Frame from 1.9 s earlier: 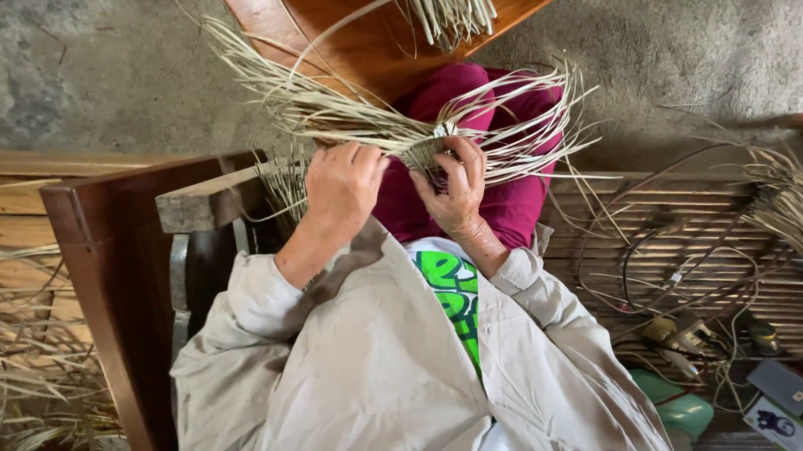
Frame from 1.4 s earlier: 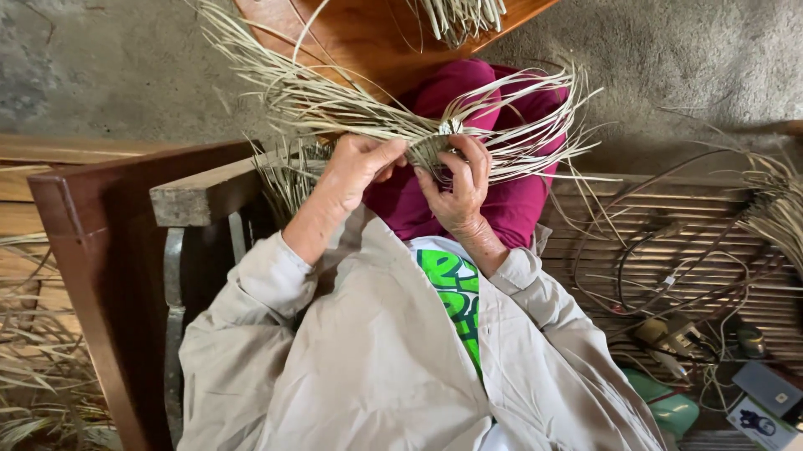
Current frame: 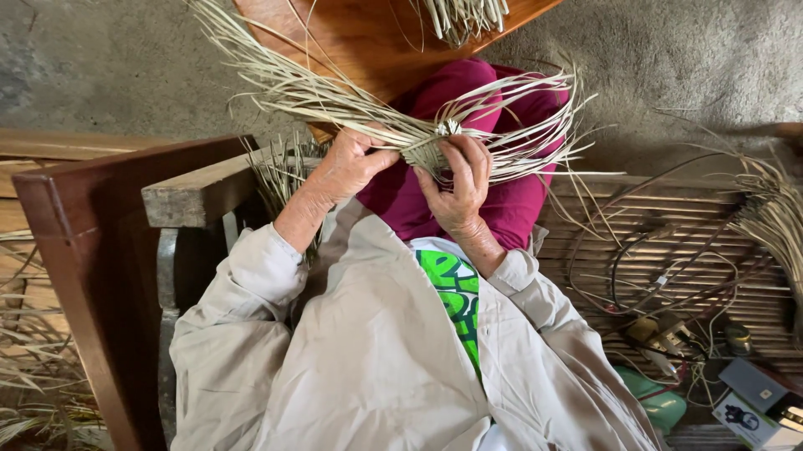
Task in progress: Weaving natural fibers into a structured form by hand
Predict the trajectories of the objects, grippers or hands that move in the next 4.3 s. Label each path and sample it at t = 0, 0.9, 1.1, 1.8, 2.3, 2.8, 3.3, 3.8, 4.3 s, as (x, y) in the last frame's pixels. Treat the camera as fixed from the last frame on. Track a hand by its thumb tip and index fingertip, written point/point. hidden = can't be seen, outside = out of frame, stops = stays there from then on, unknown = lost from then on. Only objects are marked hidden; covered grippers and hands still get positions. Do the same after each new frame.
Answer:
partly woven straw piece with long loose strands: (429, 145) (436, 140) (439, 140) stops
left hand: (407, 156)/(409, 146) (411, 153)/(406, 162) (414, 150)/(418, 147) (416, 154)/(418, 157) (414, 153)/(414, 158) (425, 155)/(424, 151) (421, 152)/(420, 148) (425, 152)/(423, 149) (425, 148)/(425, 142)
right hand: (417, 166)/(442, 143) (423, 163)/(423, 144) (418, 168)/(418, 145) (414, 178)/(422, 179) (430, 166)/(439, 158) (437, 167)/(444, 166) (436, 166)/(440, 164) (447, 158)/(452, 160) (437, 164)/(449, 163)

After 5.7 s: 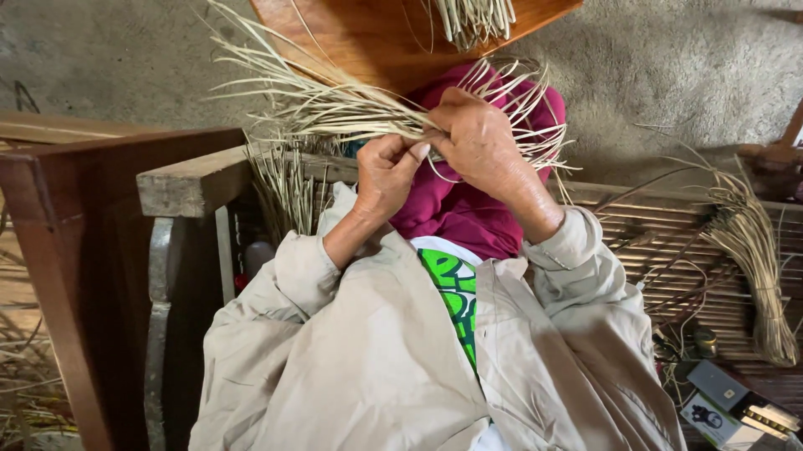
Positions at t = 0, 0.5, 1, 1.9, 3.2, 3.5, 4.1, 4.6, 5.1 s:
left hand: (421, 146)/(422, 150) (421, 143)/(424, 141) (423, 142)/(426, 142) (437, 147)/(434, 141) (420, 143)/(422, 145) (425, 143)/(425, 143) (424, 146)/(428, 154) (433, 142)/(430, 146) (444, 139)/(445, 138)
right hand: (426, 136)/(432, 134) (421, 140)/(415, 137) (429, 171)/(435, 169) (460, 155)/(460, 157) (422, 143)/(413, 129) (426, 154)/(432, 147) (419, 155)/(429, 144) (452, 190)/(456, 181) (450, 151)/(465, 144)

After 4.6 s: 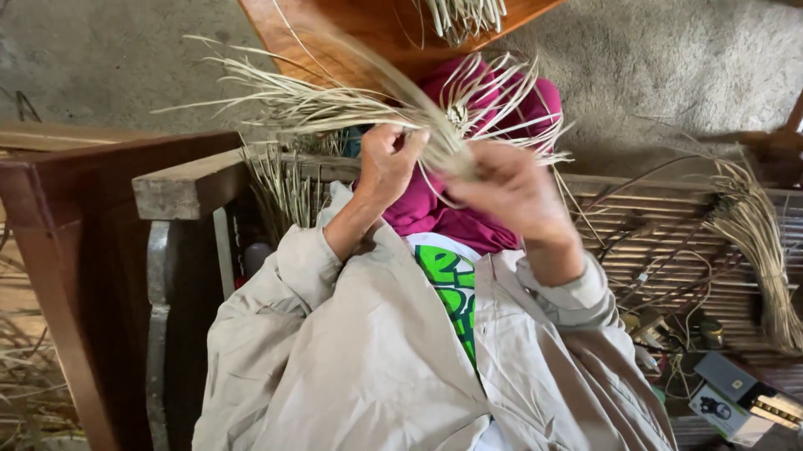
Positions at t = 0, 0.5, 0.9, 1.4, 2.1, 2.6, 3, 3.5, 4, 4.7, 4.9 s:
left hand: (427, 140)/(424, 143) (437, 136)/(438, 135) (440, 138)/(436, 134) (439, 142)/(432, 147) (438, 143)/(436, 143) (433, 139)/(433, 142) (422, 134)/(412, 143) (416, 138)/(411, 150) (420, 133)/(420, 133) (440, 144)/(436, 139) (439, 140)/(434, 136)
right hand: (445, 186)/(449, 177) (443, 148)/(458, 140) (455, 148)/(456, 151) (459, 148)/(462, 145) (441, 141)/(445, 149) (431, 140)/(427, 142) (429, 140)/(429, 134) (417, 134)/(413, 122) (425, 168)/(430, 167) (444, 158)/(461, 165) (437, 158)/(451, 162)

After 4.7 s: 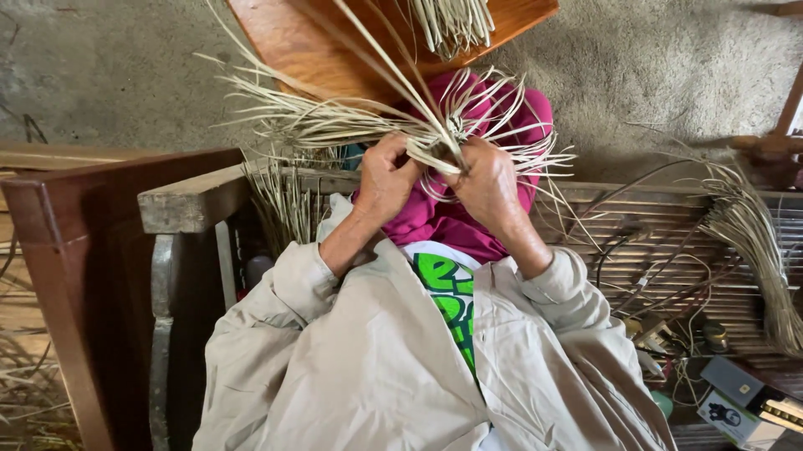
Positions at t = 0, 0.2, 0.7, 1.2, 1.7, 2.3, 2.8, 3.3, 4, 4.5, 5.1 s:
left hand: (433, 153)/(430, 148) (432, 149)/(427, 145) (423, 145)/(419, 142) (417, 146)/(414, 147) (420, 149)/(417, 153) (420, 143)/(419, 143) (425, 151)/(425, 146) (429, 157)/(424, 152) (431, 153)/(426, 152) stops
right hand: (438, 167)/(455, 173) (431, 167)/(445, 170) (422, 169)/(424, 169) (424, 148)/(420, 141) (419, 146)/(418, 137) (425, 176)/(430, 173) (448, 171)/(463, 166) (459, 169)/(466, 169) (431, 166)/(434, 171) (419, 159)/(427, 147) (429, 199)/(444, 192)

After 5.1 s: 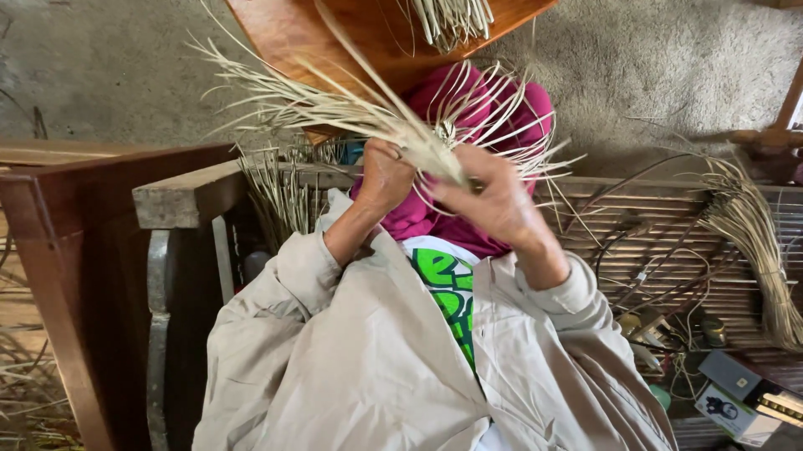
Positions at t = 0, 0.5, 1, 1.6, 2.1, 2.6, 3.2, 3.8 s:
left hand: (422, 148)/(425, 145) (435, 155)/(428, 147) (439, 150)/(434, 147) (427, 144)/(431, 143) (424, 159)/(426, 154) (433, 153)/(429, 151) (436, 147)/(432, 147) (424, 150)/(429, 130)
right hand: (427, 194)/(441, 187) (438, 162)/(449, 159) (433, 160)/(433, 164) (428, 146)/(433, 139) (429, 194)/(434, 182) (441, 161)/(448, 158) (434, 168)/(434, 168) (407, 135)/(407, 136)

